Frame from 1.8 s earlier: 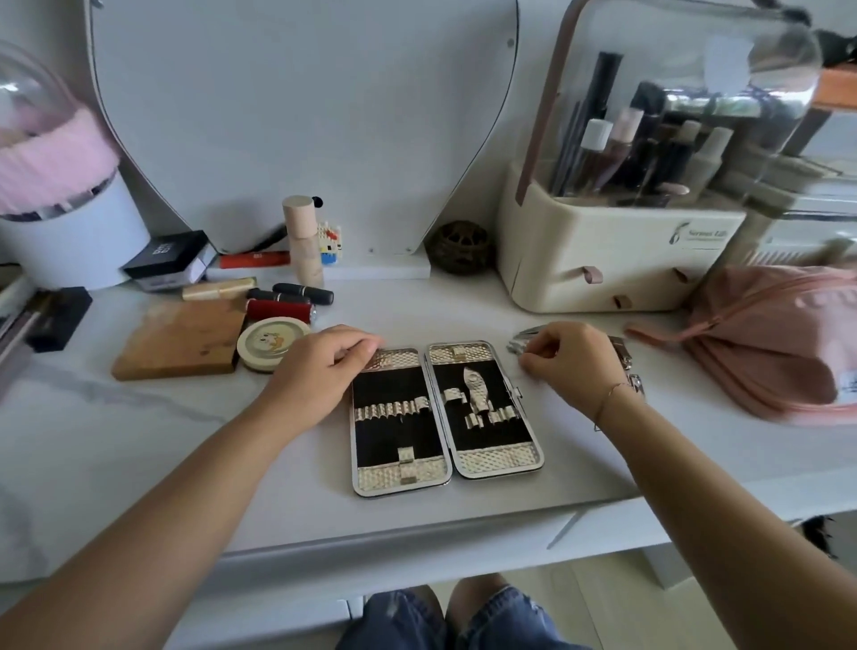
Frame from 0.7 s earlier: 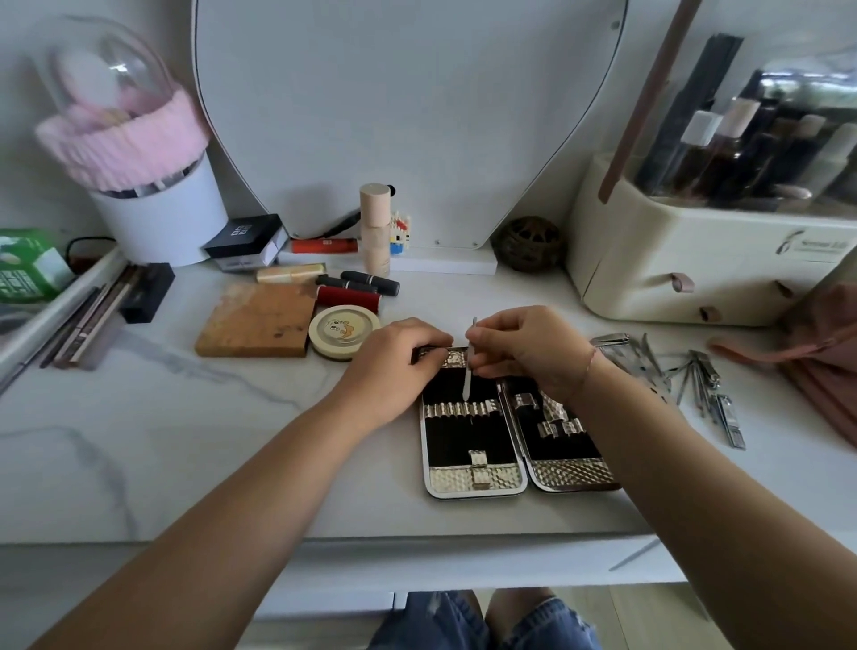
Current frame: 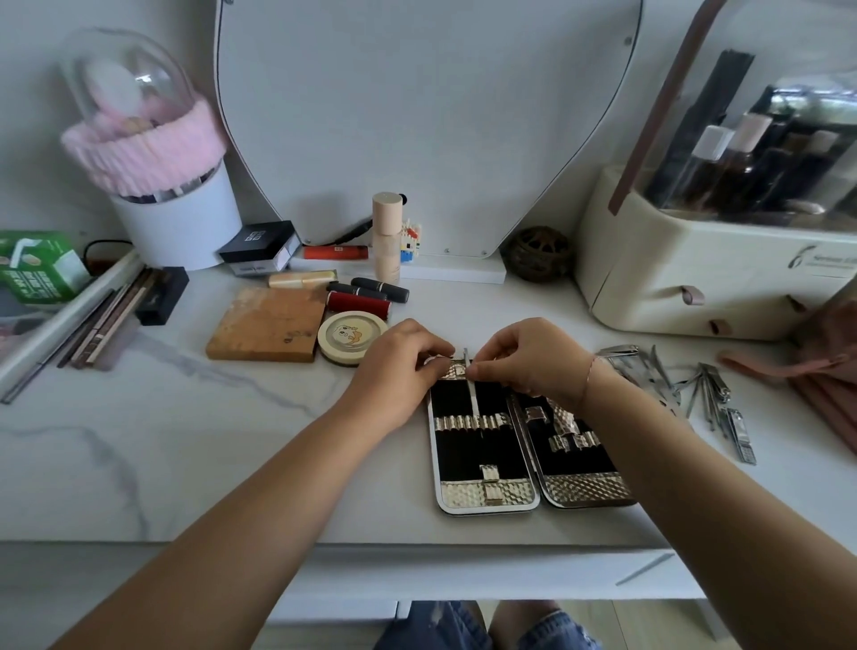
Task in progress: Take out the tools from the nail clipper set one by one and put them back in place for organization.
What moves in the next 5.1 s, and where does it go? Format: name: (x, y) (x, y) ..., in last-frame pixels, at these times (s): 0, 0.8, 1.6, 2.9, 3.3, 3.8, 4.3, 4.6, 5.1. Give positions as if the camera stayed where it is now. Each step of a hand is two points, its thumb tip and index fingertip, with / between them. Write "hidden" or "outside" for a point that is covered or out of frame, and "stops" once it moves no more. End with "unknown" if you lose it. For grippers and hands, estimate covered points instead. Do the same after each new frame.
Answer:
flat pointed metal nail tool: (471, 387) (472, 388) (477, 410) stops
thin hooked metal pick: hidden hidden hidden hidden hidden (600, 359) (488, 368) (488, 374) (486, 375)
left hand: (452, 353)/(456, 343) (459, 417)/(438, 343) (457, 424)/(442, 343) (454, 420)/(444, 344) (452, 418)/(441, 343) stops
right hand: (459, 370)/(475, 370) (454, 365)/(468, 371) (460, 384)/(483, 388) (640, 394)/(638, 394) (639, 395)/(641, 405) (597, 351)/(590, 341) (484, 348)/(485, 360) (486, 356)/(494, 370) (484, 356)/(497, 371)

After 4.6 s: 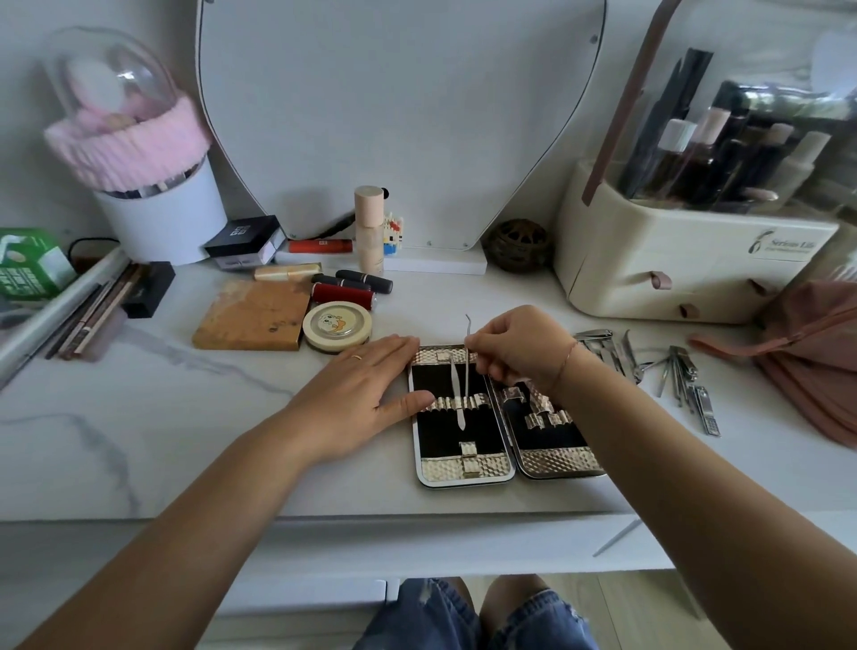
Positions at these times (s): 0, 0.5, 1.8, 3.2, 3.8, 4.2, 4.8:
thin hooked metal pick: (467, 358) (466, 359) (467, 375) (470, 387) (471, 397) (476, 412) (474, 406)
right hand: (466, 341)/(473, 353) (464, 341)/(476, 354) (448, 339)/(460, 343) (487, 380)/(453, 351) (492, 400)/(455, 360) (489, 407)/(455, 369) (595, 358)/(616, 372)

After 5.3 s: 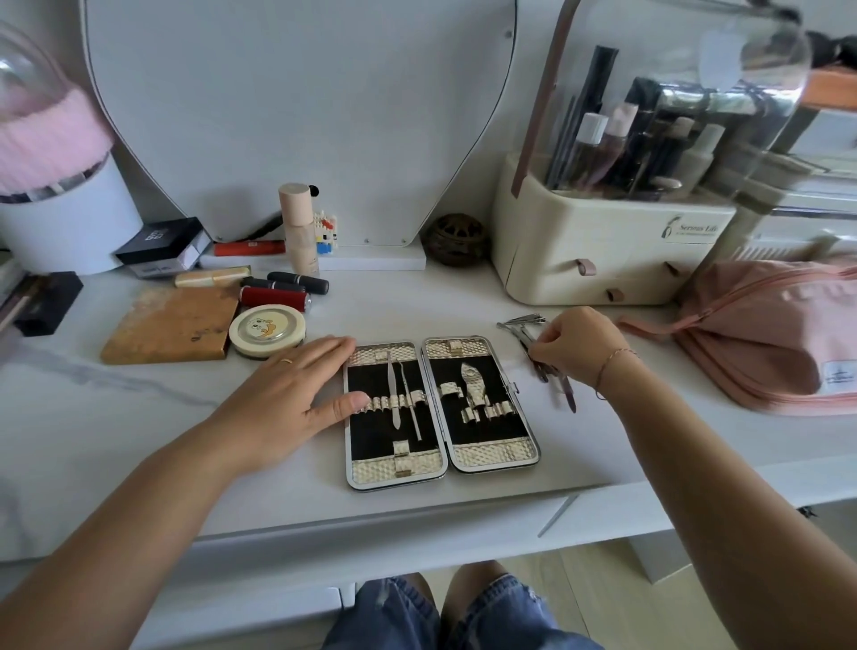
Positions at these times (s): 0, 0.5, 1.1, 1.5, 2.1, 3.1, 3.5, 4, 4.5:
short flat metal nail chisel: (522, 332) (452, 334) (365, 354) (377, 326) (367, 370) (363, 369) (358, 374) (353, 386) (352, 394)
left hand: (363, 398)/(360, 330) (355, 385)/(359, 329) (348, 370)/(355, 329) (348, 370)/(355, 329) (347, 370)/(353, 332) (350, 375)/(355, 332) (352, 376)/(355, 334) (348, 372)/(353, 332) (340, 365)/(352, 331)
right hand: (545, 352)/(545, 369) (452, 346)/(436, 304) (361, 338)/(350, 325) (377, 343)/(373, 319) (384, 355)/(371, 341) (364, 339)/(359, 332) (357, 353)/(351, 322) (368, 372)/(347, 355) (367, 384)/(342, 365)

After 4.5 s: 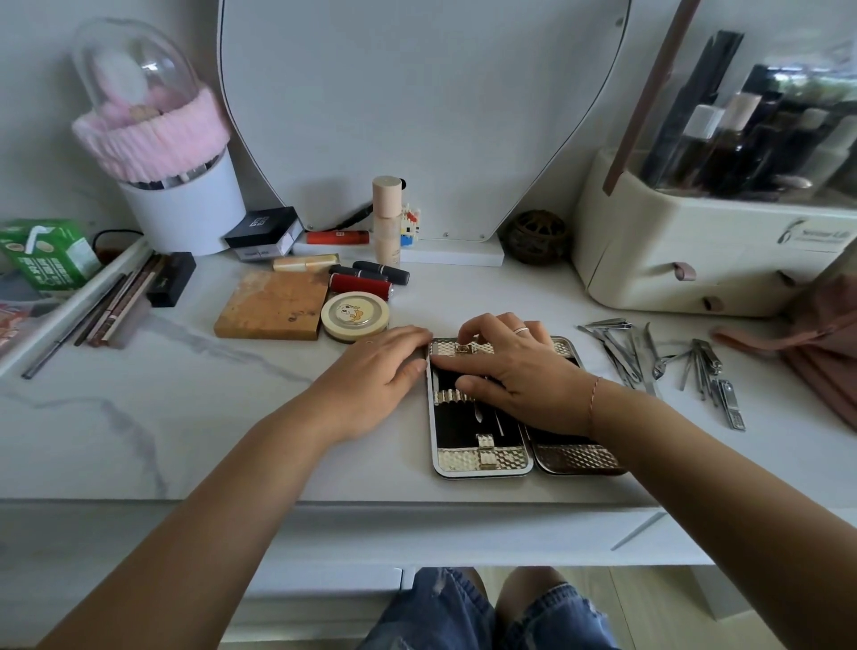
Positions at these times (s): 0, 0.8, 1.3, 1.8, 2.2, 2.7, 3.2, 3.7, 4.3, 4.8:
double-ended metal cuticle pusher: hidden hidden hidden hidden (614, 345) (617, 337) (531, 326) (446, 349) (443, 370) (442, 379)
left hand: (425, 354)/(435, 322) (423, 354)/(434, 321) (431, 362)/(439, 323) stops
right hand: (455, 375)/(425, 355) (462, 389)/(430, 367) (610, 330)/(609, 327) (613, 349)/(622, 360) (610, 337)/(616, 347) (614, 329)/(609, 337) (531, 315)/(537, 313) (446, 328)/(449, 335) (439, 346)/(460, 360) (452, 345)/(433, 336)

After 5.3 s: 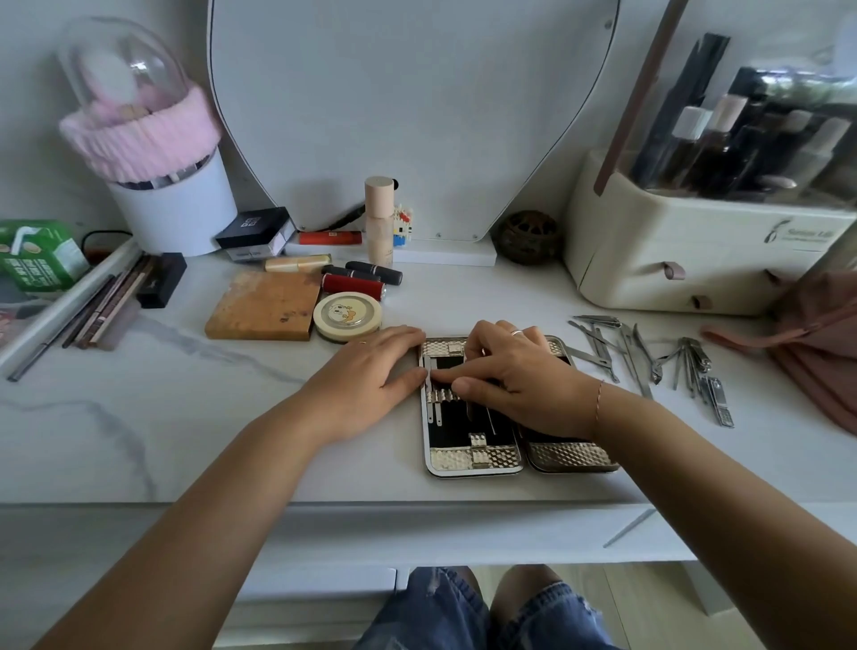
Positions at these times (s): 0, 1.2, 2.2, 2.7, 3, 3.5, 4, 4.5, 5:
small metal cuticle scraper: hidden (596, 340) (452, 339) (445, 362) (442, 381) (447, 389) (444, 390) (446, 403) (446, 401)
right hand: (449, 378)/(423, 369) (584, 328)/(594, 336) (449, 330)/(443, 315) (444, 337)/(445, 336) (435, 349)/(434, 348) (455, 368)/(431, 350) (455, 376)/(433, 354) (458, 387)/(435, 372) (584, 353)/(588, 350)

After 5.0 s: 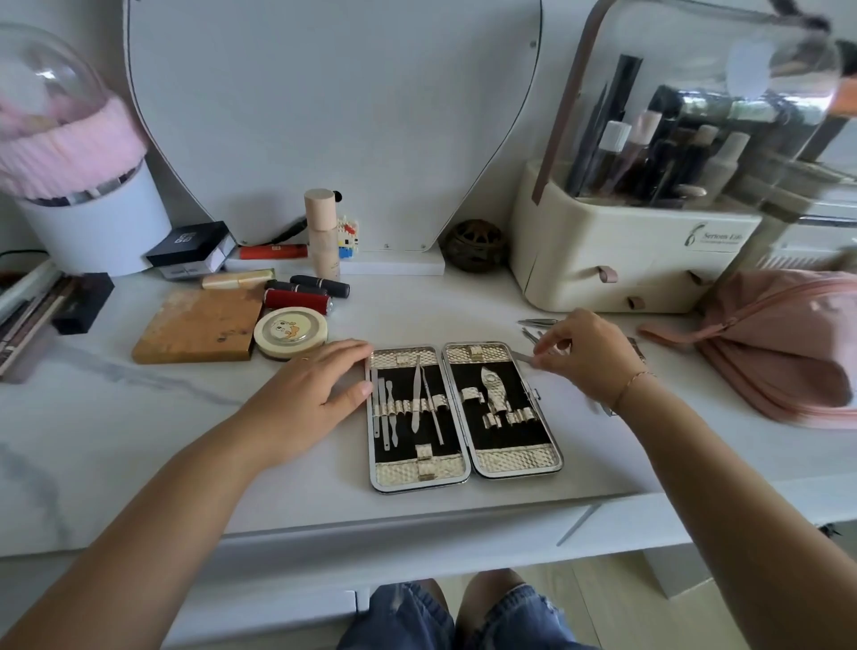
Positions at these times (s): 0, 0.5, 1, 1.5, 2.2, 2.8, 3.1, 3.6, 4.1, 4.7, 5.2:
flat metal tweezers: (529, 359) (534, 359) (443, 350) (432, 351) (451, 347) (439, 353) (432, 355) (428, 357) (421, 357) (416, 358) (410, 358)
right hand: (529, 357)/(533, 354) (542, 358)/(551, 366) (449, 345)/(444, 344) (439, 348)/(434, 347) (450, 335)/(459, 334) (450, 351)/(451, 347) (444, 345)/(444, 348) (462, 366)/(434, 355) (440, 359)/(426, 348) (433, 359)/(420, 359) (434, 380)/(423, 349)

